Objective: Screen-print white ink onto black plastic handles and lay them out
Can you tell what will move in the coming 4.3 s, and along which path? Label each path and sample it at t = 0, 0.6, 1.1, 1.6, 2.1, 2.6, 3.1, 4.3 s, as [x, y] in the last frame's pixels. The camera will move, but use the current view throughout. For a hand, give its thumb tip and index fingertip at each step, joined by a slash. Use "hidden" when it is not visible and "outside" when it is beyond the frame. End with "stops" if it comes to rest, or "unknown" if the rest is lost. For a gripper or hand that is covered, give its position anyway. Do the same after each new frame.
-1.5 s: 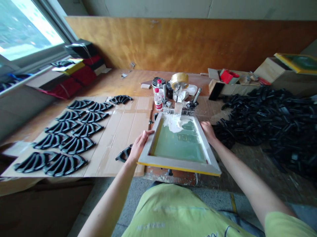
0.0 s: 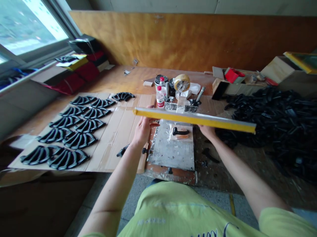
yellow-edged printing screen frame: [184, 117] [186, 109] [186, 109] [183, 131] [177, 144] [178, 144] [182, 132] [189, 109]
small wooden squeegee: [181, 103] [181, 103] [181, 103] [181, 103] [177, 125] [177, 135] [180, 103] [180, 103]
curved black plastic handle: [181, 132] [119, 157] [123, 158] [117, 159] stops
curved black plastic handle: hidden [208, 133] [186, 131] hidden hidden hidden hidden [114, 163]
left hand: [147, 108]/[156, 109] [124, 157]/[133, 159] [127, 146]/[126, 154] [145, 120]/[155, 121] [156, 145]/[154, 140] [156, 144]/[154, 140] [145, 122]/[152, 121] [117, 162]/[123, 168]
right hand: [197, 123]/[197, 121] [203, 137]/[204, 139] [188, 134]/[185, 131] [198, 125]/[194, 121] [180, 126]/[179, 127] [181, 135]/[178, 136] [201, 107]/[201, 105] [208, 156]/[205, 155]

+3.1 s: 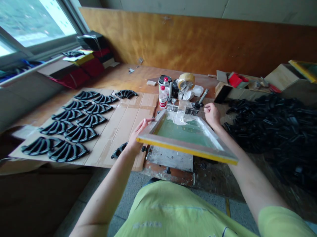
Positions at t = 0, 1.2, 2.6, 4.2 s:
yellow-edged printing screen frame: [182, 133] [191, 111] [191, 111] [179, 141]
curved black plastic handle: [135, 145] [135, 145] [128, 131] [130, 102]
curved black plastic handle: [129, 148] [129, 148] [121, 131] [126, 101]
curved black plastic handle: [121, 149] [121, 149] [112, 131] [122, 101]
curved black plastic handle: [116, 155] [116, 155] [106, 133] [119, 101]
curved black plastic handle: hidden [113, 160] [104, 138] [115, 102]
curved black plastic handle: hidden [205, 157] [133, 145] [133, 145]
left hand: [147, 120]/[154, 120] [116, 158]/[121, 165] [125, 137]/[124, 137] [152, 125]/[158, 127]
right hand: [203, 110]/[203, 107] [207, 159]/[204, 157] [128, 137]/[128, 138] unknown

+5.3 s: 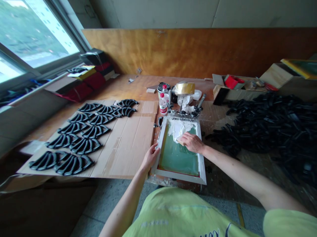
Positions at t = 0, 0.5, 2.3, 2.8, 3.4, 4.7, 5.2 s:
yellow-edged printing screen frame: [180, 149] [184, 140] [183, 142] [180, 149] [181, 149] [185, 117] [185, 117]
small wooden squeegee: [180, 139] [186, 112] [186, 112] [182, 128] [181, 139] [187, 109] [187, 109]
curved black plastic handle: hidden hidden hidden hidden hidden [132, 160] [140, 157]
curved black plastic handle: hidden hidden hidden hidden hidden [218, 140] [187, 134]
left hand: [160, 148]/[159, 144] [153, 129]/[158, 128] [152, 133]/[159, 133] [160, 148]/[158, 143] [160, 148]/[158, 143] [131, 158]/[136, 167] [145, 131]/[146, 134]
right hand: [182, 139]/[181, 140] [199, 111]/[200, 107] [198, 132]/[195, 131] [182, 130]/[181, 129] [182, 138]/[179, 138] [220, 138]/[215, 137] [188, 137]/[186, 133]

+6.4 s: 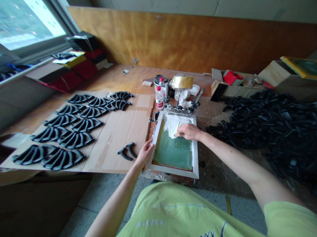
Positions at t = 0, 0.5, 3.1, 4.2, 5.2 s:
yellow-edged printing screen frame: [175, 144] [175, 144] [179, 140] [175, 145] [186, 114]
small wooden squeegee: [178, 134] [178, 115] [180, 108] [177, 135] [179, 104]
left hand: [155, 145]/[154, 140] [152, 141]/[152, 137] [147, 127]/[154, 127] [154, 145]/[153, 140] [163, 143]/[166, 148]
right hand: [179, 133]/[178, 135] [177, 119]/[174, 111] unknown

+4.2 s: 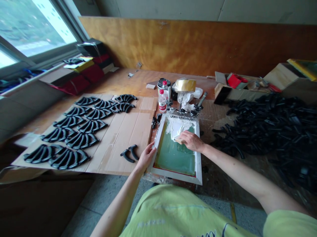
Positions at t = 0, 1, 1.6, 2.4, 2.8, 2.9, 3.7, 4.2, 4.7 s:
yellow-edged printing screen frame: [177, 148] [188, 118] [188, 118] [188, 118] [184, 138] [180, 146] [177, 147] [178, 148] [187, 115]
small wooden squeegee: [179, 139] [182, 108] [182, 108] [182, 108] [182, 108] [182, 108] [176, 137] [178, 131] [183, 110]
curved black plastic handle: hidden [163, 146] [140, 139] [127, 160] [124, 158] stops
curved black plastic handle: hidden hidden [216, 136] [179, 135] hidden hidden hidden hidden [118, 162]
left hand: [157, 148]/[155, 143] [165, 146]/[169, 151] [141, 136]/[143, 144] [131, 138]/[133, 145] [147, 124]/[157, 124] [151, 137]/[156, 135] [157, 147]/[157, 143] [157, 146]/[156, 142] [150, 113]/[157, 111]
right hand: [180, 138]/[177, 138] [175, 150]/[173, 148] [214, 141]/[212, 139] [176, 142]/[174, 133] [204, 129]/[200, 125] [202, 123]/[201, 117] [180, 138]/[178, 139] [178, 134]/[176, 132] unknown

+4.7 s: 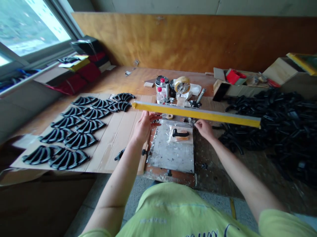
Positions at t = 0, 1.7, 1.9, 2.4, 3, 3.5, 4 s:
yellow-edged printing screen frame: [186, 113] [179, 142] [177, 145] [178, 146] [178, 144] [187, 115] [187, 115]
small wooden squeegee: [181, 103] [181, 103] [179, 115] [176, 130] [181, 105] stops
curved black plastic handle: hidden hidden hidden hidden hidden [177, 132] [113, 172]
left hand: [147, 111]/[155, 109] [147, 131]/[155, 132] [156, 146]/[152, 138] [156, 146]/[155, 141] [147, 134]/[153, 132] [165, 133]/[168, 135] [115, 168]/[125, 168]

